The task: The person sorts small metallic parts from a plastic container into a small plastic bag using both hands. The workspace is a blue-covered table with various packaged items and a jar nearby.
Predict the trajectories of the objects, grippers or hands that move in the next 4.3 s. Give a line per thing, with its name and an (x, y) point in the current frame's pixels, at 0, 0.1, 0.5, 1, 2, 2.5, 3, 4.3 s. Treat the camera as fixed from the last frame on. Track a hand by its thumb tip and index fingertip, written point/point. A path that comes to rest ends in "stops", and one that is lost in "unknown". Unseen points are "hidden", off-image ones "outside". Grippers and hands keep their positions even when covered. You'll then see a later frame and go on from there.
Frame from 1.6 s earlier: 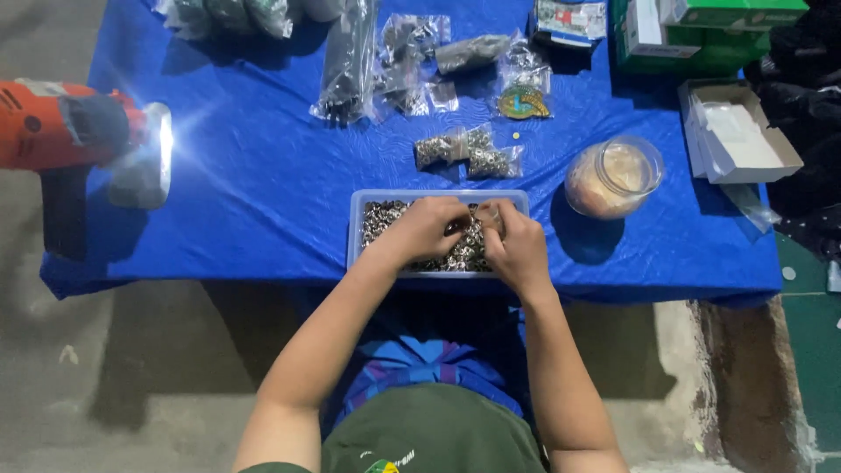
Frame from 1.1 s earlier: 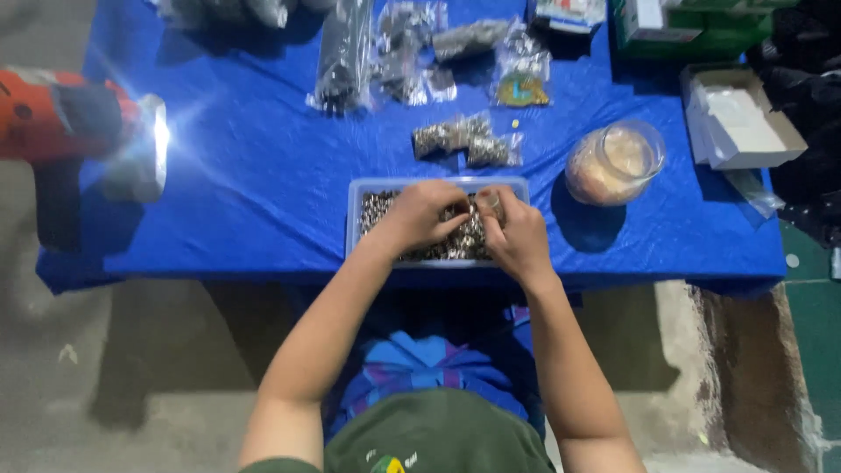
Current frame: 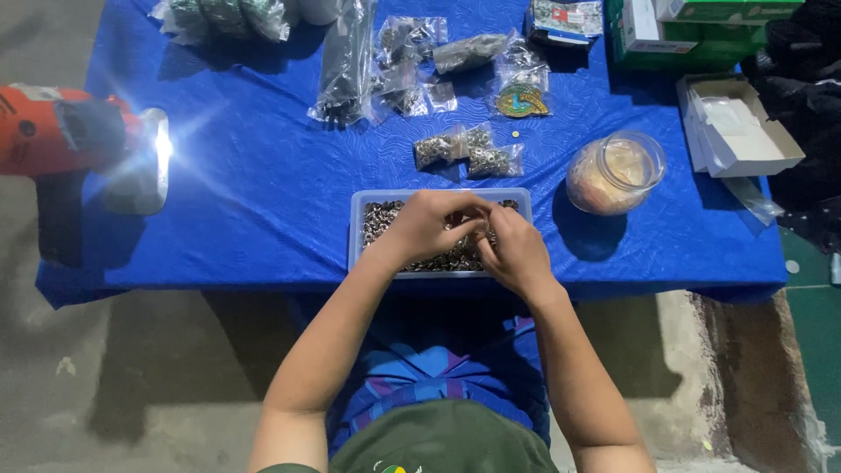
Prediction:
small clear plastic bag: (488, 229) (490, 226) (509, 208) (502, 214) (490, 216) (490, 214) (490, 214) (484, 229)
left hand: (485, 225)/(493, 211) (484, 217)/(490, 206) (476, 239)/(486, 227) (475, 234)/(476, 223) (449, 233)/(452, 220) (447, 228)/(449, 220) (440, 237)/(448, 220) (483, 225)/(490, 205)
right hand: (485, 233)/(480, 212) (482, 229)/(481, 215) (503, 204)/(504, 200) (492, 210)/(494, 204) (481, 218)/(489, 214) (481, 220)/(491, 213) (479, 220)/(491, 213) (477, 235)/(486, 231)

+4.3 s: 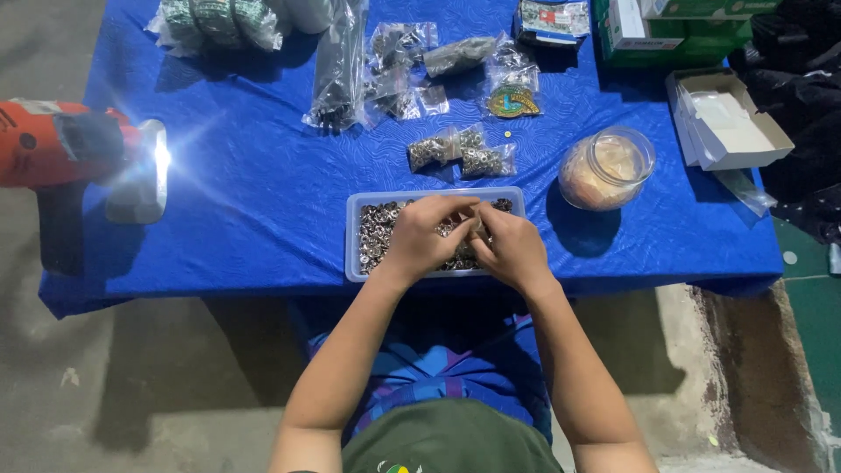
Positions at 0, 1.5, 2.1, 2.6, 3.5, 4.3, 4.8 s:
small clear plastic bag: (478, 227) (473, 217) (460, 233) (456, 239) (463, 241) (468, 223) (481, 217)
left hand: (476, 222)/(481, 202) (437, 224)/(436, 219) (451, 249)/(443, 230) (447, 257)/(445, 231) (452, 257)/(448, 244) (451, 214)/(451, 204) (483, 229)/(470, 221)
right hand: (471, 233)/(480, 228) (463, 226)/(474, 215) (453, 246)/(461, 231) (453, 251)/(464, 248) (450, 250)/(458, 248) (458, 236)/(469, 216) (473, 224)/(475, 220)

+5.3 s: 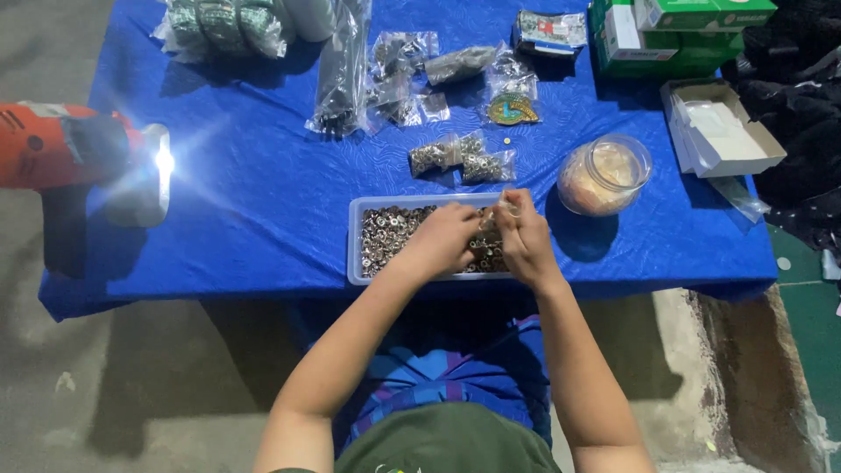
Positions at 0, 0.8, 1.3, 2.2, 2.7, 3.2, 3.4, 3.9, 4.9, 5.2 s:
small clear plastic bag: (503, 210) (496, 215) (480, 223) (477, 220) (480, 226) (506, 206) (512, 206) (504, 208) (480, 216) (481, 216)
left hand: (472, 255)/(481, 231) (467, 226)/(466, 216) (460, 222)/(469, 217) (459, 207)/(464, 201) (476, 216)/(476, 220) (471, 211)/(469, 208) (482, 251)/(485, 239) (476, 256)/(474, 242) (454, 214)/(456, 208) (455, 216)/(455, 209)
right hand: (500, 203)/(498, 206) (487, 209)/(488, 212) (476, 232)/(473, 215) (469, 233)/(479, 217) (477, 241)/(479, 221) (500, 207)/(499, 197) (502, 202)/(505, 193) (493, 206)/(498, 198) (480, 221)/(480, 216) (477, 221)/(481, 212)

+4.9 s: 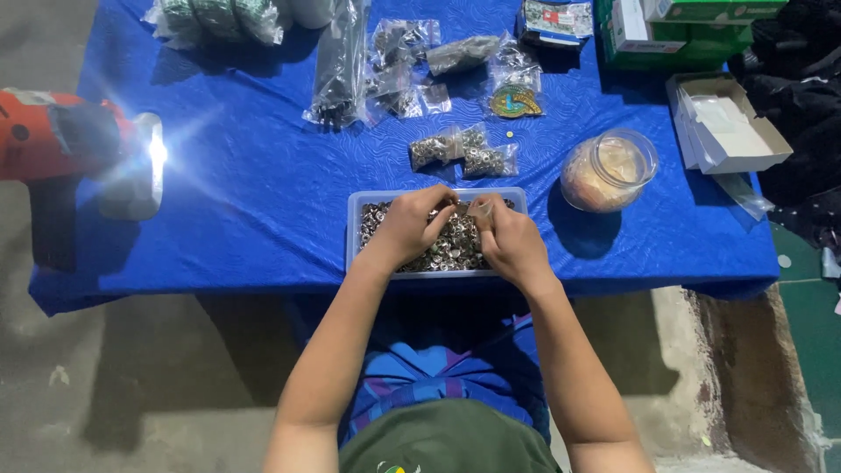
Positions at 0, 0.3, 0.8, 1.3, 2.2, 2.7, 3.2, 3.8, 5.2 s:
small clear plastic bag: (481, 212) (482, 211) (476, 213) (476, 214) (503, 208) (505, 206) (499, 205) (471, 217) (489, 208)
left hand: (455, 209)/(456, 203) (455, 211)/(456, 204) (454, 206)/(461, 201) (452, 201)/(460, 195) (458, 187)/(469, 181) (468, 247)/(482, 221) (464, 220)/(466, 209) (455, 210)/(462, 202) (432, 202)/(444, 202)
right hand: (480, 217)/(481, 211) (478, 216)/(482, 208) (478, 222)/(480, 212) (472, 222)/(479, 214) (490, 203)/(496, 192) (491, 201)/(502, 192) (490, 206)/(492, 199) (472, 235)/(475, 211) (494, 227)/(493, 196)

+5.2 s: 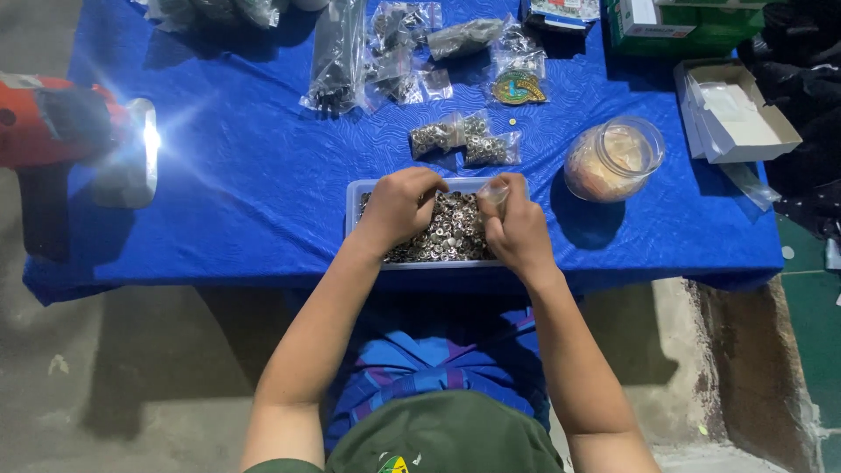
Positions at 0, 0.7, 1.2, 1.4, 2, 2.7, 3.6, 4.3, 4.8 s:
left hand: (432, 190)/(445, 190) (447, 209)/(448, 198) (449, 202)/(453, 197) (452, 202)/(456, 195) (448, 210)/(452, 193) (452, 225)/(451, 226) (452, 186)/(454, 185) (459, 197)/(464, 181) (476, 200)/(480, 182)
right hand: (496, 216)/(495, 184) (478, 206)/(487, 190) (474, 207)/(485, 193) (472, 206)/(482, 195) (471, 206)/(486, 196) (467, 205)/(484, 195) (465, 214)/(481, 196) stops

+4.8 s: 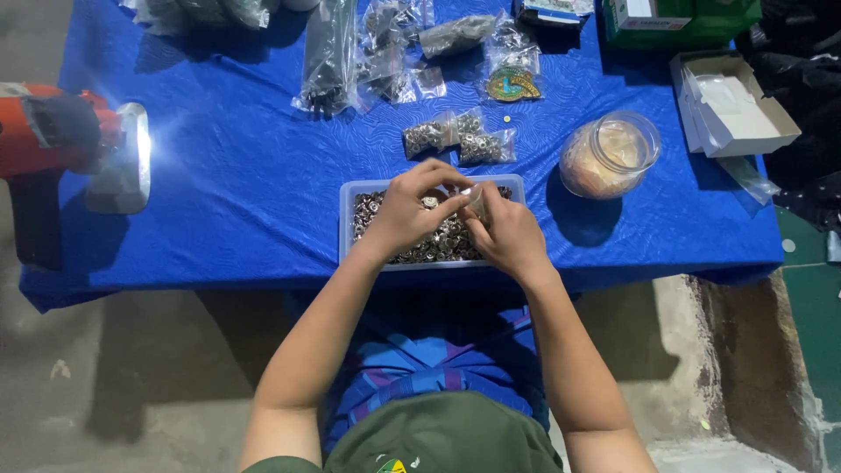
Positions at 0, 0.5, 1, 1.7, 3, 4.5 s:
small clear plastic bag: (476, 202) (474, 202) (496, 203) (492, 208) (487, 210) (516, 208)
left hand: (468, 200)/(472, 182) (465, 195)/(471, 177) (466, 198)/(472, 184) (474, 212)/(475, 199) (457, 206)/(466, 196) (484, 244)/(482, 222)
right hand: (462, 215)/(477, 199) (464, 218)/(479, 198) (482, 198)/(477, 200) (470, 210)/(471, 213) (473, 207)/(464, 209) (499, 198)/(502, 203)

